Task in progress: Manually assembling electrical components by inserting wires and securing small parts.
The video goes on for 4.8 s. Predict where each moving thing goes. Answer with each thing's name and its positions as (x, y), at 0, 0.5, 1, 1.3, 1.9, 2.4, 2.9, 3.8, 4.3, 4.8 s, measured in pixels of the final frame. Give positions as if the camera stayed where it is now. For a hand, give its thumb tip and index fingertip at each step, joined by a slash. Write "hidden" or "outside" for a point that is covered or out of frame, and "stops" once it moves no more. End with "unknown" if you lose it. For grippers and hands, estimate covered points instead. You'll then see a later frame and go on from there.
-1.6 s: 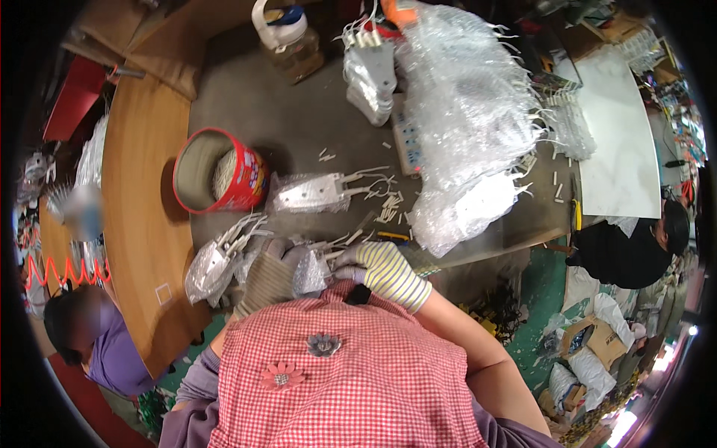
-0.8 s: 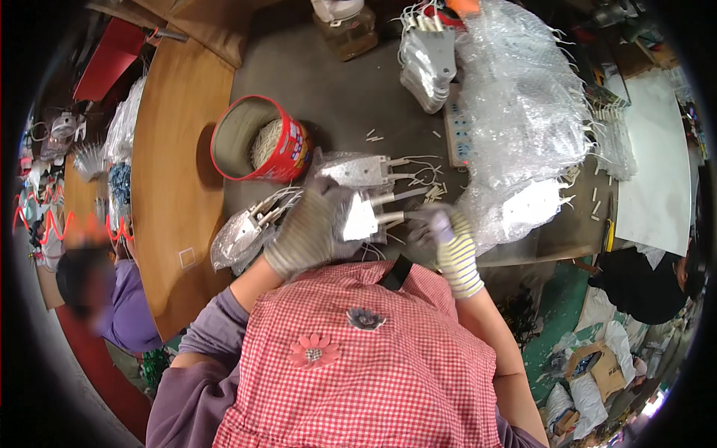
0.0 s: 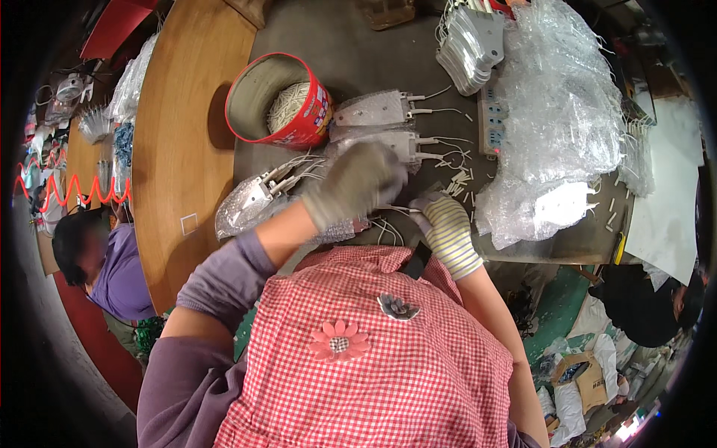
bubble-wrapped heating plate with wires: (334, 227) (323, 216) (322, 218) (322, 216) (319, 219) (325, 218) (343, 227) (356, 181) (375, 106) (370, 106)
left hand: (394, 188)/(396, 182) (409, 227)/(405, 217) (411, 227)/(410, 219) (412, 225)/(409, 215) (365, 241)/(370, 189) (345, 240)/(344, 196) (366, 248)/(363, 208) (376, 199)/(373, 154) (385, 121)/(390, 88) (363, 220)/(366, 210)
right hand: (414, 217)/(415, 207) (432, 228)/(437, 219) (446, 216)/(442, 209) (435, 223)/(431, 213) (403, 236)/(405, 223) (383, 228)/(385, 215) (398, 232)/(397, 222) (450, 204)/(444, 194) (442, 205)/(444, 194) (448, 186)/(448, 183)

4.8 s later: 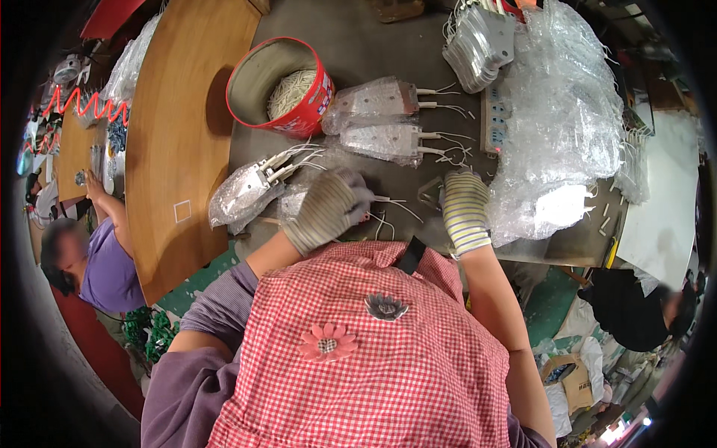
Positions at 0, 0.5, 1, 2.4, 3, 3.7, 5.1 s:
bubble-wrapped heating plate with wires: (319, 204) (328, 204) (323, 206) (330, 202) (325, 204) (329, 205) (342, 224)
small white insulating sleeve: hidden hidden hidden (595, 192) (414, 220) (391, 227) (386, 231)
left hand: (363, 212)/(367, 203) (386, 220)/(385, 212) (386, 226)/(389, 216) (390, 223)/(389, 219) (396, 223)/(390, 220) (354, 231)/(357, 182) (364, 252)/(365, 195)
right hand: (449, 183)/(449, 181) (445, 200)/(452, 190) (488, 256)/(489, 251) (599, 189)/(595, 194) (419, 223)/(418, 218) (392, 230)/(393, 219) (396, 233)/(396, 223)

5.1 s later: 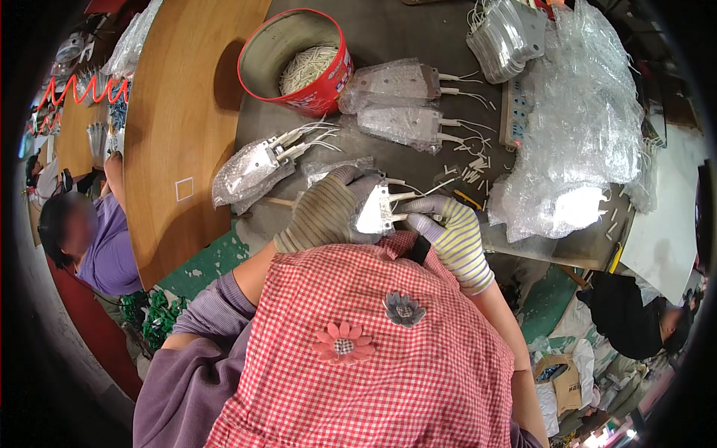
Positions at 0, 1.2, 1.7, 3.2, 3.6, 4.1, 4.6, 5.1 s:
bubble-wrapped heating plate with wires: (353, 208) (400, 80) stops
bubble-wrapped heating plate with wires: (334, 172) (334, 172) (350, 183) stops
small white insulating sleeve: hidden (438, 211) (445, 214) (449, 209) (432, 211) (445, 206) (443, 210) (423, 212)
left hand: (374, 239)/(378, 179) (425, 135)/(434, 118) (414, 216)/(416, 206) (417, 207)/(416, 201) (422, 209)/(422, 203) (421, 208)/(420, 203) (421, 216)/(415, 210) (401, 212)/(403, 188)
right hand: (409, 220)/(409, 210) (440, 220)/(438, 209) (444, 220)/(446, 212) (450, 212)/(450, 207) (441, 204)/(441, 205) (451, 209)/(452, 203) (444, 210)/(445, 204) (418, 214)/(422, 204)

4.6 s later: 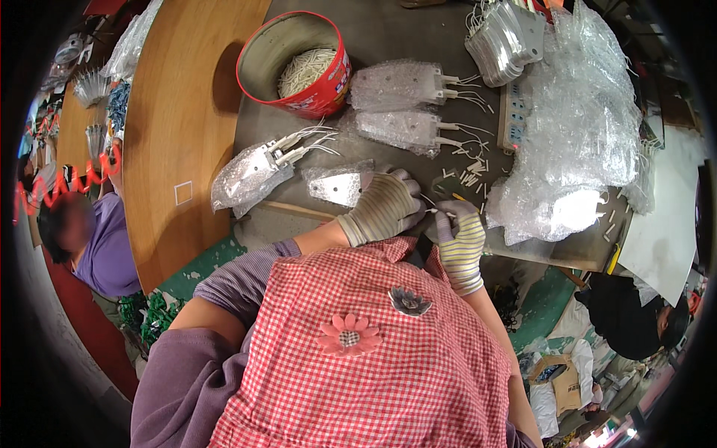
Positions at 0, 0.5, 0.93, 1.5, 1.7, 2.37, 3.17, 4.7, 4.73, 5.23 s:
bubble-wrapped heating plate with wires: (347, 187) (345, 189) (353, 192) (366, 196) (367, 188) (409, 71) (395, 90) (354, 165) (362, 167) (625, 220)
bubble-wrapped heating plate with wires: (399, 129) (399, 129) (399, 129) (399, 129) (399, 129) (399, 129) (380, 121) (416, 186) (429, 192) (612, 245)
small white insulating sleeve: (441, 213) (421, 216) (421, 212) (421, 207) (421, 198) hidden hidden hidden hidden hidden
left hand: (419, 219)/(413, 213) (400, 215)/(401, 191) (368, 216)/(374, 170) (385, 228)/(390, 172) (390, 221)/(396, 163) (427, 90)/(453, 53) (406, 96)/(401, 79) (350, 135)/(382, 129) (366, 136)/(397, 129) (663, 203)/(645, 184)
right hand: (442, 213)/(443, 207) (416, 217)/(420, 207) (407, 207)/(410, 199) (433, 209)/(430, 196) (434, 207)/(431, 192) (401, 166)/(403, 145) (369, 131)/(382, 131) (411, 164)/(420, 135) (437, 170)/(438, 136) (615, 240)/(615, 221)

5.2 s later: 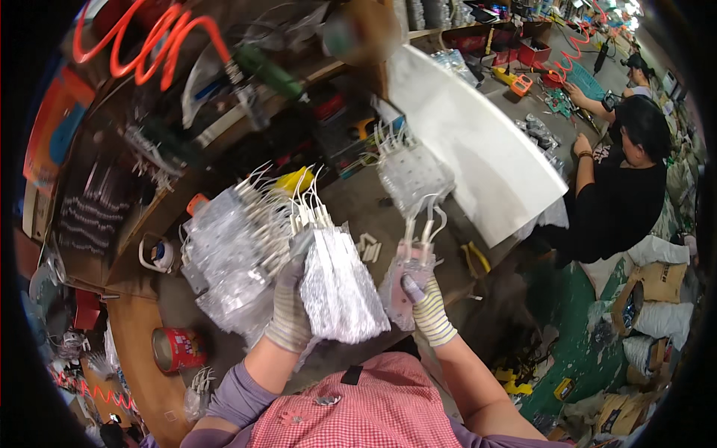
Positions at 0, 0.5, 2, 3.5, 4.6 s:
bubble-wrapped heating plate with wires: (338, 286) (427, 150) (408, 171) (411, 178) (411, 178)
bubble-wrapped heating plate with wires: (408, 283) (397, 222) hidden hidden hidden
handful of white sleeves: (369, 248) (369, 248) hidden (377, 233) (313, 155)
handful of white sleeves: (432, 253) (432, 253) (432, 253) (415, 246) (445, 214)
left hand: (291, 258)/(321, 239) (396, 127)/(398, 131) (394, 177)/(385, 176) (381, 245)/(383, 234) (328, 160)/(322, 148)
right hand: (401, 280)/(401, 257) (367, 203)/(383, 180) (410, 193)/(417, 177) (418, 253)/(415, 244) (441, 213)/(449, 212)

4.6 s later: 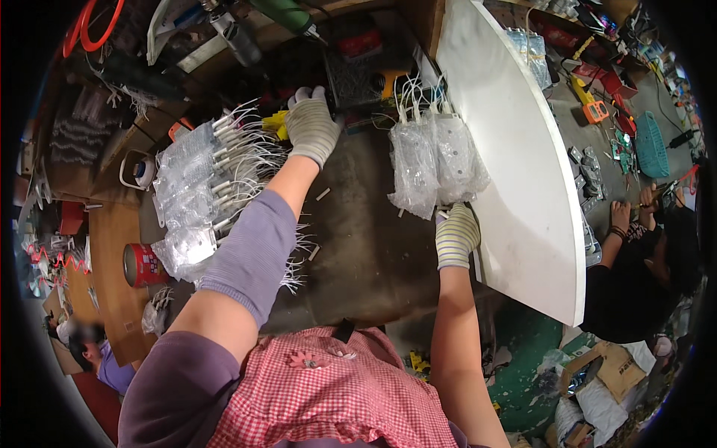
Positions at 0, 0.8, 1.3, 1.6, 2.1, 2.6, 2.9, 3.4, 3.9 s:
handful of white sleeves: (308, 103) (301, 167) (363, 163) hidden hidden hidden hidden hidden hidden
handful of white sleeves: (446, 213) (351, 260) (322, 261) (354, 196) hidden hidden hidden hidden hidden
left hand: (329, 111)/(325, 94) (310, 176)/(307, 169) (363, 175)/(363, 166) unknown
right hand: (442, 210)/(451, 213) (354, 263)/(351, 252) (320, 261)/(323, 259) (344, 191)/(351, 186) unknown

